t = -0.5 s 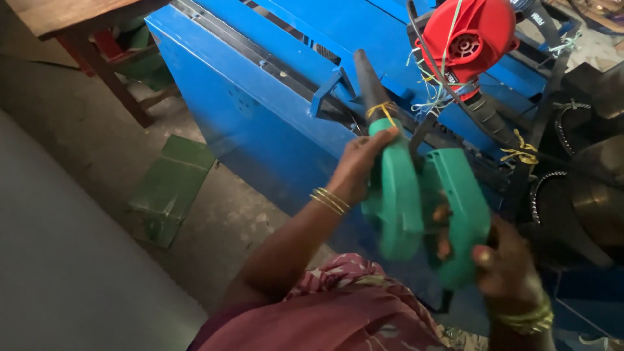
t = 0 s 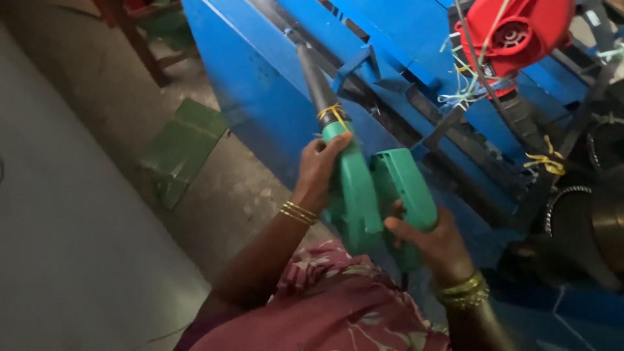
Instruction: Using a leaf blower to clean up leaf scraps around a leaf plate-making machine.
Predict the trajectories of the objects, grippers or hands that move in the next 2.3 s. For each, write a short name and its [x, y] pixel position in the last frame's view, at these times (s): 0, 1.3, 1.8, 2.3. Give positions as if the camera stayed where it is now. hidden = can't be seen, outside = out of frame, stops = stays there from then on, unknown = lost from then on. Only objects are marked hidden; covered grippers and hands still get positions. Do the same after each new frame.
green leaf blower: [369, 190] hidden hidden [285, 238]
black power cord: hidden outside outside [166, 325]

